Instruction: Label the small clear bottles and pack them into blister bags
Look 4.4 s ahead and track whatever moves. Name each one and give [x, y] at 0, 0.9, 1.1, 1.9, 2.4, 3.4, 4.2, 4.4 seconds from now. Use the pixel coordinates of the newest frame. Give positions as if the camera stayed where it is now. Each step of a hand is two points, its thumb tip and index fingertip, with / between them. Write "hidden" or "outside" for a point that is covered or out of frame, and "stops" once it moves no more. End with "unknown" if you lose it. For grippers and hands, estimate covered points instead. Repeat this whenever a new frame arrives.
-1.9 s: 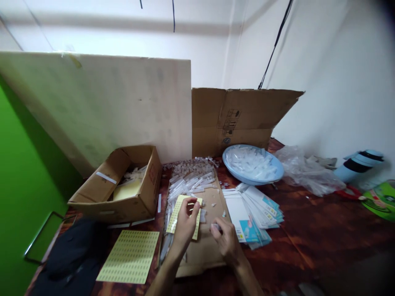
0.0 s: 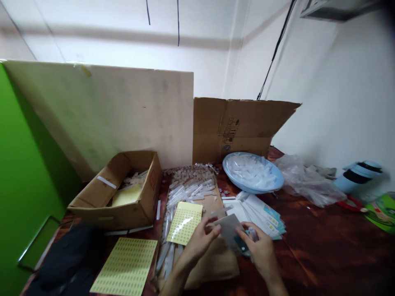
white and teal blister bag: [232, 233] [194, 260] [192, 263] [175, 256] [188, 264] [194, 237] [205, 280] [203, 277]
small clear bottle: [251, 234] [208, 236] hidden hidden hidden hidden hidden hidden
small clear bottle: hidden hidden hidden [202, 226] [216, 221] hidden hidden hidden
white adhesive backing strip: hidden [215, 220] [213, 226] [184, 211] [206, 224] hidden hidden hidden
left hand: [222, 226]/[223, 221] [191, 242]/[189, 253] [190, 241]/[187, 255] [175, 248]/[173, 246] [185, 249]/[185, 255] [190, 240]/[195, 234] [201, 235]/[207, 230] [197, 233]/[203, 231]
right hand: [238, 228]/[239, 228] [219, 223]/[218, 220] [208, 242]/[203, 244] [206, 225]/[202, 225] [223, 220]/[224, 215] [215, 228]/[210, 221] [203, 237]/[193, 233] [201, 237]/[192, 236]

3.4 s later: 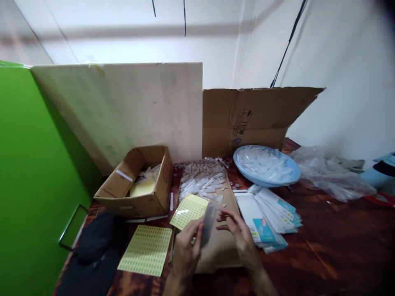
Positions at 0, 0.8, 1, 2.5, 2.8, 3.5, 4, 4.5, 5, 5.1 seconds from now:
white and teal blister bag: [207, 225] [219, 264] [218, 262] [228, 253] [227, 252] [201, 219] [208, 223] [204, 203] [206, 203] [207, 203]
left hand: [203, 228]/[208, 223] [213, 224]/[220, 219] [209, 222]/[215, 220] unknown
right hand: [228, 218]/[221, 211] [216, 226]/[206, 222] [213, 226]/[204, 224] [225, 216]/[219, 213] [225, 215]/[219, 211] [218, 218]/[206, 216] [218, 216]/[217, 216] [221, 219]/[219, 224] [221, 219]/[223, 228] [221, 219]/[224, 228]

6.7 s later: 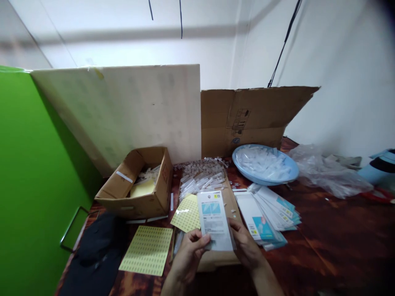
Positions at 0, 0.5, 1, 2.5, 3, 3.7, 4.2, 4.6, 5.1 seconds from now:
yellow sticker sheet: [186, 213] [186, 213] [186, 213] [198, 208] [196, 208] [199, 209] stops
white and teal blister bag: [215, 220] [220, 223] [300, 248] hidden hidden hidden hidden hidden hidden
small clear bottle: hidden hidden hidden [221, 215] [219, 216] [220, 222] stops
left hand: [209, 236]/[202, 242] [213, 238]/[205, 242] [206, 224]/[218, 237] [198, 223]/[198, 211] [204, 220]/[207, 215] [208, 218]/[210, 220] stops
right hand: [229, 222]/[222, 230] [236, 222]/[221, 225] [253, 239]/[242, 239] [212, 213]/[211, 214] [208, 217]/[209, 218] [208, 221]/[207, 221] stops

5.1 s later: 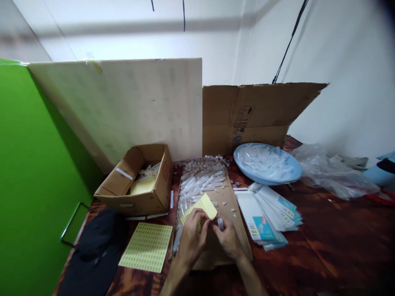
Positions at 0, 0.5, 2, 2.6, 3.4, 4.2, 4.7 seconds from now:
white and teal blister bag: [254, 216] [254, 216] [254, 216] [258, 215] [214, 230] [193, 255] [184, 250]
small clear bottle: [220, 224] [228, 217] [229, 223] [270, 236] [259, 199] [207, 228] hidden
white adhesive backing strip: hidden [241, 190] [241, 190] [231, 189] [215, 189] [209, 216] [194, 210]
left hand: [208, 220]/[211, 222] [207, 216]/[208, 220] [217, 205]/[218, 210] [255, 204]/[245, 192] [210, 203]/[210, 196] [197, 217]/[196, 217] [184, 218]/[184, 218]
right hand: [210, 221]/[206, 219] [220, 214]/[218, 213] [224, 222]/[221, 227] [263, 228]/[265, 242] [256, 202]/[257, 195] [212, 224]/[204, 225] [207, 190]/[206, 191]

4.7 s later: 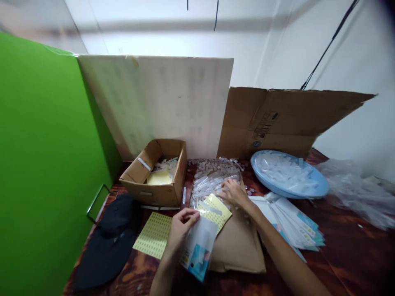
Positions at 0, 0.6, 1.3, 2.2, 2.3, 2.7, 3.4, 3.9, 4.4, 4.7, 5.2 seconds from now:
white and teal blister bag: [200, 246] [227, 251] [221, 233] [243, 259] [244, 260] [246, 259] [246, 248] [234, 213] [228, 216] [228, 207] [228, 203]
small clear bottle: [220, 192] [229, 230] hidden hidden hidden hidden hidden hidden hidden hidden hidden
white adhesive backing strip: [211, 209] [238, 215] hidden hidden hidden [231, 218] [186, 176] [186, 176] [186, 176] [186, 176] hidden
left hand: [200, 215]/[199, 215] [224, 218]/[222, 220] [216, 212]/[215, 215] [233, 225]/[241, 222] [232, 225]/[239, 224] [218, 207]/[221, 209] [167, 194]/[165, 187] [218, 219]/[221, 214] [215, 212]/[214, 209] [212, 213]/[212, 215] [215, 218]/[213, 222]
right hand: [222, 191]/[221, 192] [235, 224]/[231, 224] [239, 218]/[232, 208] [230, 227]/[222, 231] [231, 228]/[223, 234] [235, 224]/[226, 228] [244, 211]/[235, 211] [243, 216]/[237, 202] [237, 215]/[234, 212] [241, 217]/[237, 220] [238, 221]/[237, 228]

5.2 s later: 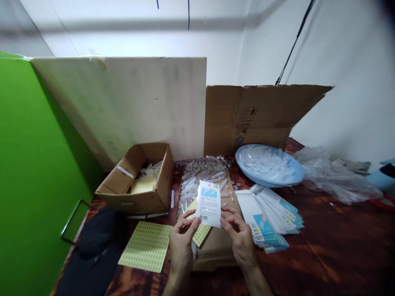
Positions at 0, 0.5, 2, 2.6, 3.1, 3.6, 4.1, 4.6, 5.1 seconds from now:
yellow sticker sheet: [197, 222] [197, 222] [197, 222] [197, 222] [197, 222] [197, 222] [199, 207] [195, 194] [184, 193]
white and teal blister bag: [209, 204] [211, 205] [211, 214] [213, 215] [235, 230] hidden hidden hidden hidden
small clear bottle: hidden hidden hidden hidden hidden [221, 201] [218, 193] [221, 207] [213, 214]
left hand: [199, 220]/[198, 224] [199, 220]/[197, 224] [205, 228]/[198, 231] [209, 229]/[203, 234] [211, 231]/[218, 237] [193, 259]/[202, 263] [207, 225]/[205, 208] [198, 219]/[198, 204] [198, 213]/[202, 212]
right hand: [222, 220]/[222, 226] [224, 221]/[225, 230] [224, 220]/[220, 223] [226, 224]/[224, 226] [246, 246]/[238, 226] [248, 232]/[243, 234] [222, 196]/[220, 194] [214, 207]/[212, 205] [202, 215]/[205, 226]

